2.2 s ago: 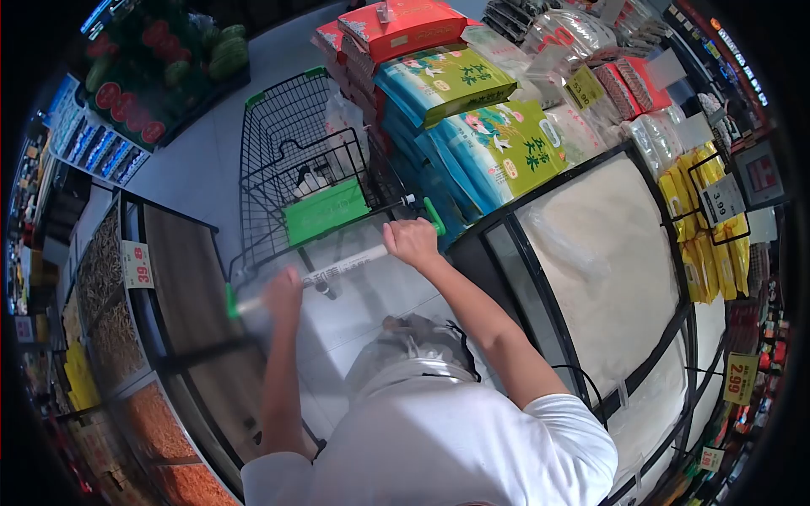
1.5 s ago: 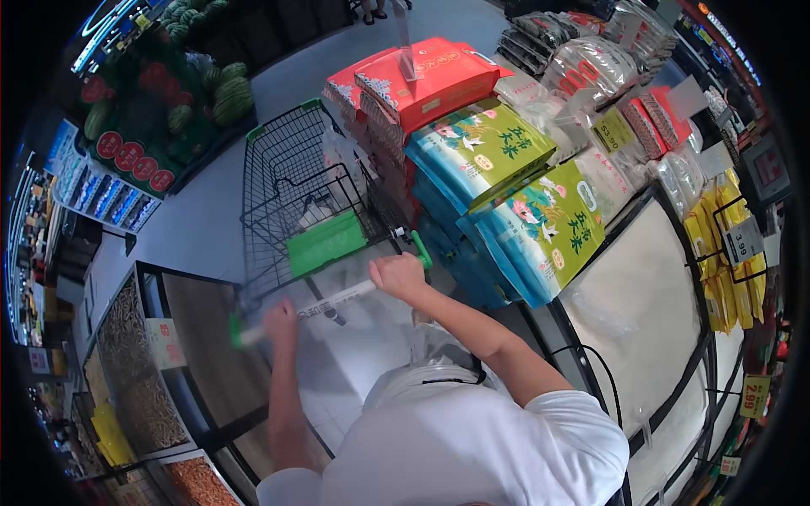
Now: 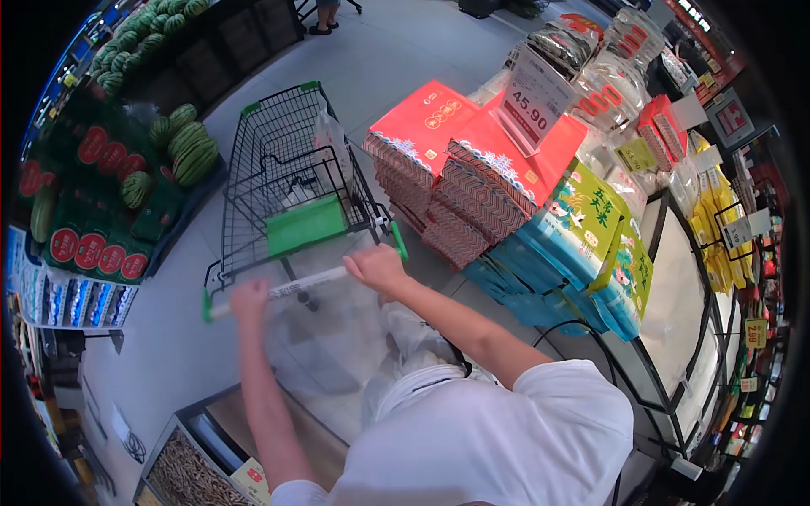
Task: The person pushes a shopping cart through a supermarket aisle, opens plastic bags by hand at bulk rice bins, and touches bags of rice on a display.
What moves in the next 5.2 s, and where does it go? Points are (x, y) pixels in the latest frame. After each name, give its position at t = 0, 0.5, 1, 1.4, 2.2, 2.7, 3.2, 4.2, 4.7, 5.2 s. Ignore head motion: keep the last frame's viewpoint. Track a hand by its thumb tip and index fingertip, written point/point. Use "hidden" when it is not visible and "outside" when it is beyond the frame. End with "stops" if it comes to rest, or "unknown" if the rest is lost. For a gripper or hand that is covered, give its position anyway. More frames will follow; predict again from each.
shopping cart with green trim: (297, 206) (296, 167) (306, 136) (321, 116) (359, 92) (386, 76) (404, 68) (417, 54) (424, 51) (424, 51)
small white rice bag with green print: (330, 145) (330, 145) (330, 145) (330, 145) (330, 145) (330, 145) (330, 145) (330, 145) (330, 145) (463, 28)
left hand: (264, 280)/(259, 287) (237, 217)/(232, 228) (234, 165)/(229, 173) (244, 124)/(239, 131) (288, 72)/(284, 76) (323, 47)/(317, 52) (348, 41)/(342, 44) (377, 23)/(372, 26) (404, 6)/(404, 4) (461, 29)/(467, 22)
right hand: (346, 261)/(363, 267) (302, 227)/(319, 224) (279, 184)/(295, 177) (270, 143)/(285, 139) (305, 83)/(312, 90) (338, 54)/(343, 61) (375, 44)/(379, 52) (409, 32)/(410, 37) (430, 26)/(436, 32) (453, 31)/(464, 38)

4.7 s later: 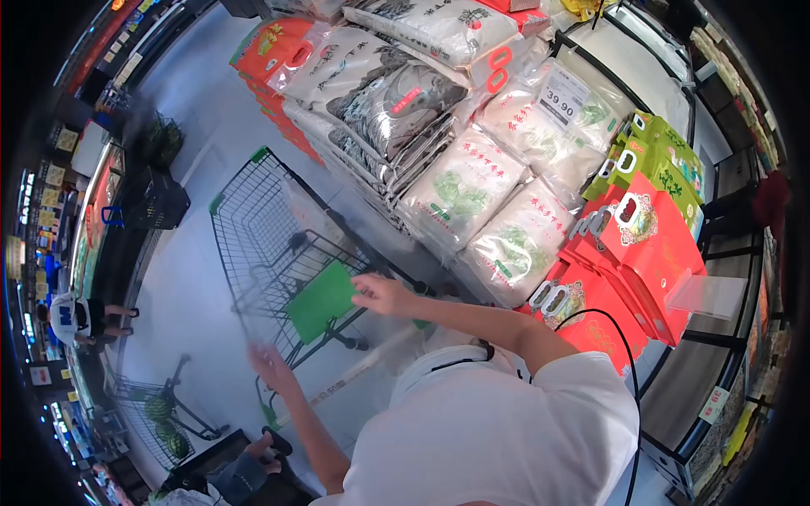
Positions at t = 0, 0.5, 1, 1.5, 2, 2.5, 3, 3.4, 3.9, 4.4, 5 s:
small white rice bag with green print: (313, 215) (297, 205) (301, 202) (301, 198) (295, 210) (264, 190) (411, 168) (505, 186) (506, 149) (484, 179) (471, 185)
left hand: (268, 346)/(251, 341) (276, 203)/(256, 186) (284, 184)/(278, 174) (286, 180)/(290, 178) (270, 201)/(274, 201) (180, 178)/(188, 177) (154, 134)/(166, 110) (412, 132)/(418, 128) (479, 92)/(477, 88) (443, 170)/(428, 174) (413, 191)/(409, 192)
right hand: (356, 303)/(355, 283) (312, 232)/(325, 209) (305, 217)/(313, 204) (306, 209)/(305, 207) (301, 212)/(304, 214) (235, 166)/(237, 170) (329, 99)/(334, 85) (498, 204)/(499, 184) (561, 139)/(553, 136) (519, 187)/(522, 188) (491, 191)/(500, 194)

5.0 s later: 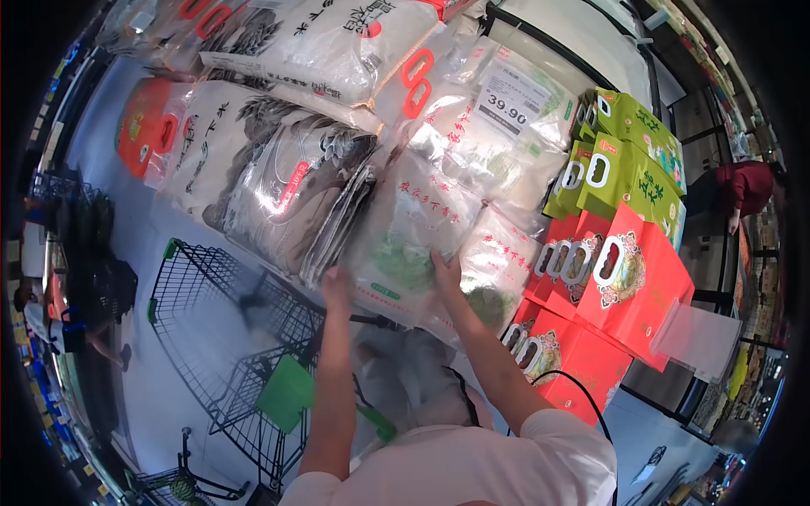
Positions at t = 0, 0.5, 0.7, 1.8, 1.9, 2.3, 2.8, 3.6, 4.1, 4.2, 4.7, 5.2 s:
shopping cart with green trim: (262, 367) (262, 367) (262, 367) (241, 370) (240, 366) (216, 346) (183, 335) (152, 308) (159, 302) (157, 302) (156, 299) (153, 292)
small white rice bag with green print: (408, 243) (374, 277) stops
left hand: (340, 268)/(337, 267) (347, 366)/(337, 350) (295, 436)/(284, 426) (280, 472)/(275, 468) (275, 468)/(270, 464) (244, 444)/(238, 439) (190, 421)/(187, 417) (153, 380)/(147, 376) (154, 380)/(149, 374) (155, 379)/(150, 374) (158, 377)/(151, 370) (127, 357)/(120, 353)
right hand: (434, 249)/(444, 243) (399, 299)/(403, 279) (338, 421)/(333, 407) (297, 417)/(306, 410) (289, 411)/(299, 406) (261, 380)/(271, 374) (205, 377)/(219, 371) (157, 335)/(167, 332) (167, 240)/(164, 210) (184, 177)/(190, 142) (196, 192)/(202, 152) (203, 129)/(223, 92)

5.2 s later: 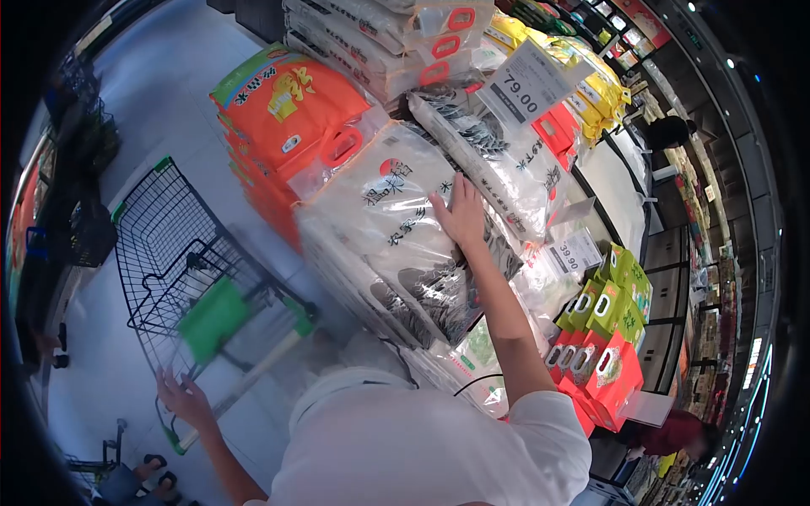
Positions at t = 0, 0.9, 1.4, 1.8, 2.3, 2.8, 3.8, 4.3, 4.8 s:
shopping cart with green trim: (200, 297) (200, 297) (200, 297) (200, 297) (200, 297) (200, 297) (178, 285) (152, 245) (144, 209)
left hand: (181, 375)/(167, 366) (331, 200)/(327, 201) (330, 215)/(321, 213) (337, 211)/(322, 215) (335, 211)/(322, 216) (299, 291)/(261, 276) (177, 379)/(177, 379) (136, 322)/(137, 326) (109, 274)/(110, 281)
right hand: (434, 197)/(459, 176) (435, 165)/(444, 180) (409, 169)/(417, 147) (410, 161)/(413, 144) (458, 212)/(470, 198) (435, 235)/(435, 233) (233, 311)/(249, 313) (188, 255)/(203, 262) (161, 219)/(170, 224)

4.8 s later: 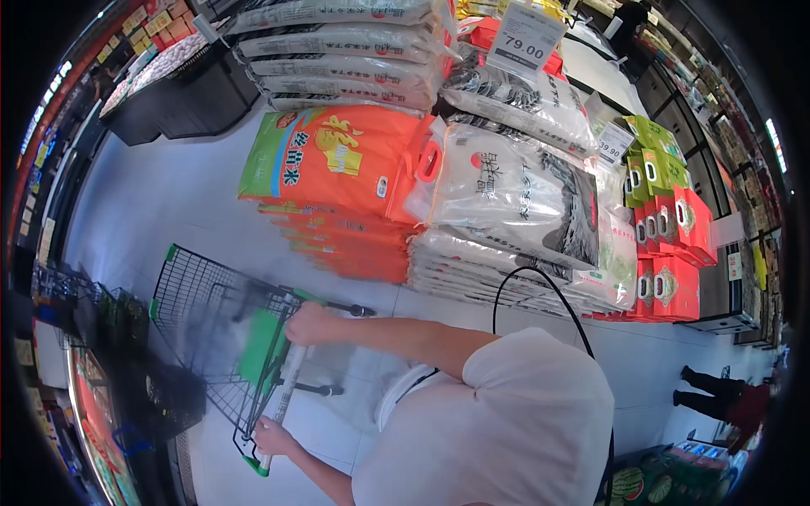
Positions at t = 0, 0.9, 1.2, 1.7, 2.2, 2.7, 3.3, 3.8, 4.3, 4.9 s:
shopping cart with green trim: (243, 339) (174, 284) (168, 261) (172, 214) (187, 174) (199, 139) (212, 115) (219, 102) (235, 82) (257, 60)
left hand: (261, 420)/(264, 425) (174, 358)/(178, 365) (159, 325)/(163, 332) (149, 274)/(151, 279) (152, 227)/(152, 229) (160, 180)/(160, 184) (175, 143)/(175, 148) (182, 129)/(182, 134) (195, 107)/(194, 112) (219, 79)/(216, 84)
right hand: (292, 333)/(303, 332) (205, 303)/(219, 306) (193, 277)/(206, 280) (185, 242)/(196, 247) (184, 213)/(190, 216) (188, 180)/(194, 185) (197, 144)/(202, 154) (204, 131)/(209, 141) (215, 110)/(218, 120) (243, 78)/(246, 87)

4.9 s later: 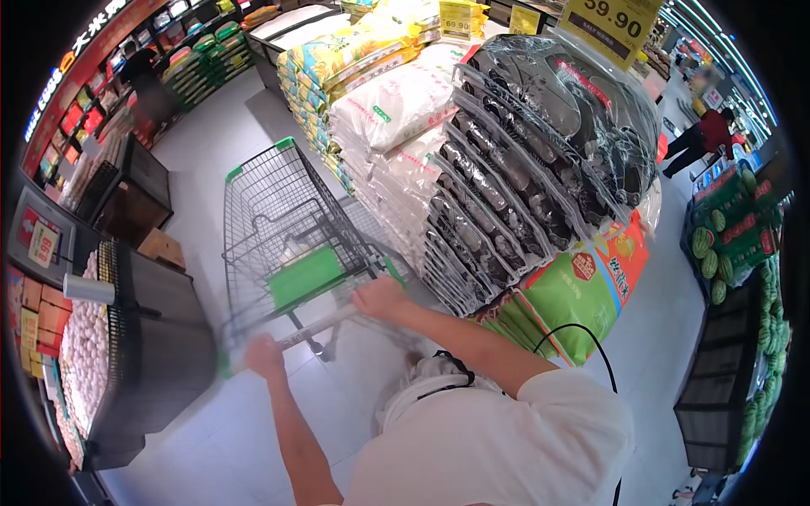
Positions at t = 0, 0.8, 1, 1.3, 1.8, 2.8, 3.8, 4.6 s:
shopping cart with green trim: (295, 253) (266, 186) (257, 176) (252, 165) (246, 146) (241, 119) (218, 93) (226, 73)
left hand: (267, 335)/(268, 345) (233, 253)/(236, 263) (230, 237)/(231, 247) (223, 220)/(224, 229) (217, 196)/(217, 206) (208, 162)/(208, 172) (198, 123)/(197, 129) (203, 99)/(203, 103)
right hand: (353, 294)/(368, 300) (309, 206)/(322, 215) (302, 191)/(315, 199) (292, 176)/(304, 184) (280, 155)/(290, 160) (260, 125)/(268, 130) (239, 96)/(246, 98) (240, 79)/(244, 81)

